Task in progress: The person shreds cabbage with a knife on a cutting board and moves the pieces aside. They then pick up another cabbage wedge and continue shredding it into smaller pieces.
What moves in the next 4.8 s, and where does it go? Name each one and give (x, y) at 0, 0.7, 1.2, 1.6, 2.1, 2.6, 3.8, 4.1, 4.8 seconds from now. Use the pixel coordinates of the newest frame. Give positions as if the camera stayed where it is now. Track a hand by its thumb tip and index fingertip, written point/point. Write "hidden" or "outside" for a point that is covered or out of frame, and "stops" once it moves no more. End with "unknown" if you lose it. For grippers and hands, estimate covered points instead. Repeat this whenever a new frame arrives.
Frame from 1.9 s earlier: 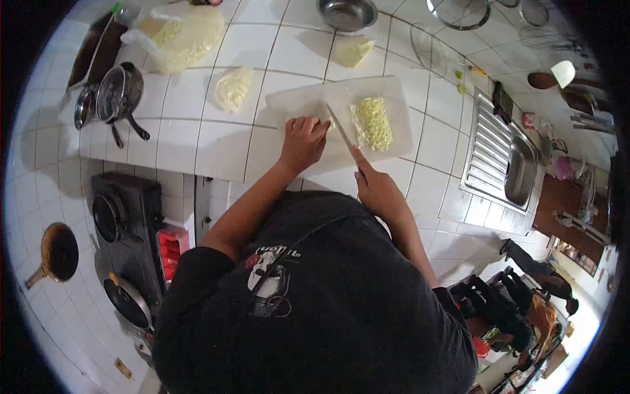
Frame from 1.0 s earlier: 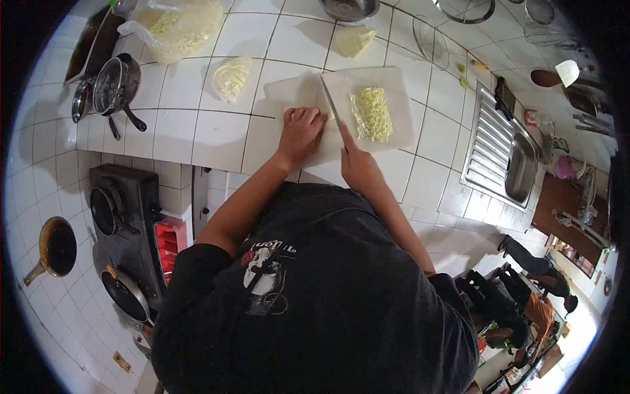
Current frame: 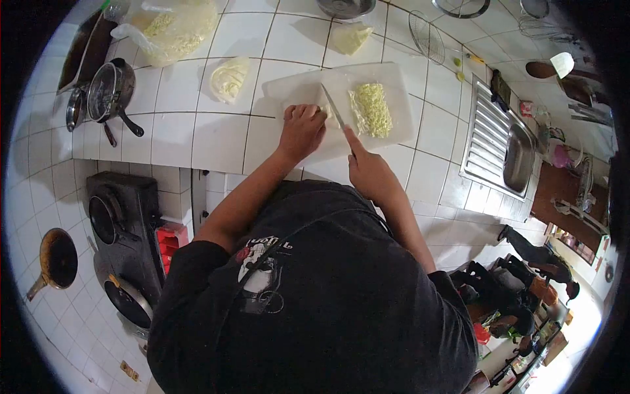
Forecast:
kitchen knife with black handle: (339, 118) (335, 111) (330, 107) (330, 108) (329, 113) (331, 107) (330, 107) stops
right hand: (351, 154)/(350, 121) (345, 147)/(347, 114) (337, 145)/(340, 114) (337, 146)/(342, 113) (335, 147)/(340, 116) (341, 144)/(342, 111) (338, 143)/(341, 111) (336, 144)/(341, 114) (333, 141)/(338, 109)

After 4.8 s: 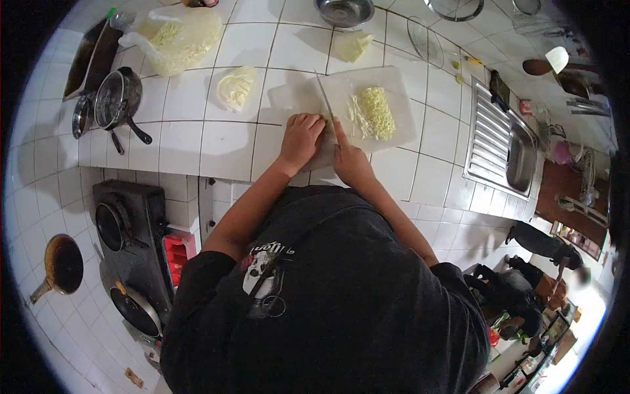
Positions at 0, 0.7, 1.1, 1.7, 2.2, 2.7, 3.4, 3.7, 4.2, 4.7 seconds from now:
kitchen knife with black handle: (331, 112) (329, 113) (330, 112) (331, 114) (345, 110) (330, 116) (326, 113) (323, 109) (349, 116) (366, 117)
left hand: (320, 129)/(325, 120) (320, 129)/(323, 119) (320, 129)/(323, 120) (320, 130)/(323, 119) (319, 128)/(323, 119) (321, 129)/(323, 118) (320, 128)/(322, 123) (316, 128)/(317, 122) (328, 122)/(332, 112) (292, 129)/(293, 121)
right hand: (338, 146)/(343, 115) (336, 145)/(339, 114) (340, 144)/(341, 112) (340, 148)/(340, 115) (350, 145)/(352, 114) (337, 148)/(340, 117) (332, 146)/(337, 115) (332, 143)/(334, 113) (352, 151)/(359, 122) (370, 146)/(375, 120)

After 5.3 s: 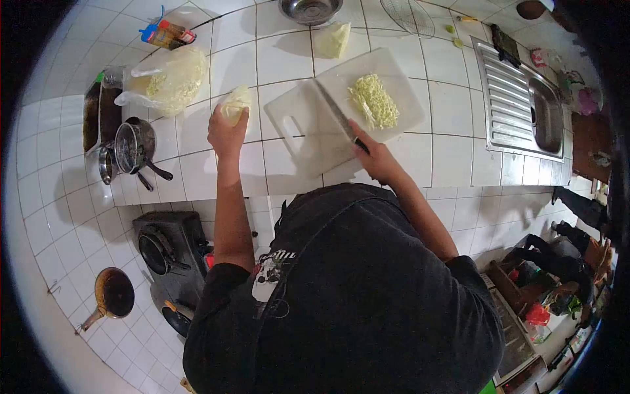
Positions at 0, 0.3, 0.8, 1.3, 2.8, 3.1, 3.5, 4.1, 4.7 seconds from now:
kitchen knife with black handle: (342, 120) (365, 115) (361, 113) (343, 101) (301, 102) (303, 105) (313, 118) stops
layered cabbage wedge: (234, 105) (242, 103) (304, 125) (316, 147) (313, 130) (312, 130) (289, 117) (308, 132) (296, 138)
left hand: (248, 108)/(220, 104) (261, 106)/(230, 93) (275, 119)/(302, 107) (291, 149)/(308, 134) (309, 122)/(304, 121) (307, 123)/(304, 123) (288, 109)/(284, 106) (311, 132)/(308, 124) (281, 129)/(278, 123)
right hand: (354, 147)/(350, 119) (372, 145)/(374, 119) (360, 141)/(371, 116) (336, 138)/(348, 116) (321, 135)/(327, 121) (324, 138)/(329, 123) (331, 147)/(338, 136) stops

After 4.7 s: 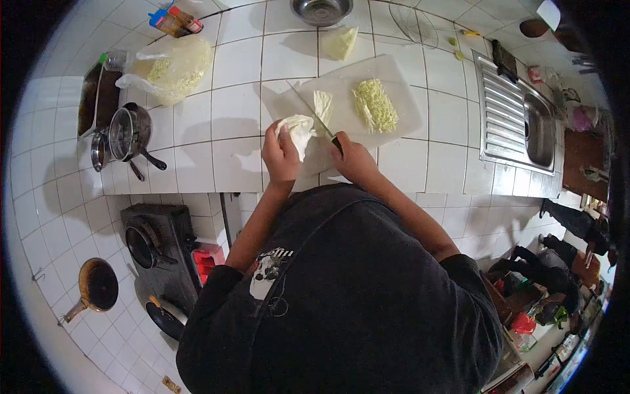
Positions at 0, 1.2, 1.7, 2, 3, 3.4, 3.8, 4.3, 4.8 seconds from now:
kitchen knife with black handle: (319, 119) (348, 116) (355, 107) (358, 108) (356, 107) (358, 105) (358, 104) (364, 107) (364, 104)
layered cabbage wedge: (296, 135) (240, 80) (235, 97) stops
left hand: (284, 125)/(281, 118) (250, 70)/(243, 63) (296, 89)/(299, 84) (311, 81)/(313, 76) (312, 70)/(295, 77) (302, 78)/(289, 79) (297, 78)/(292, 75) (347, 91)/(343, 88) (294, 76)/(289, 70)
right hand: (332, 144)/(339, 139) (347, 148)/(352, 148) (349, 135)/(355, 139) (356, 137)/(359, 139) (365, 141)/(367, 143) (368, 140)/(370, 143) (367, 140)/(369, 142) (371, 143)/(371, 143) (367, 138)/(370, 141)

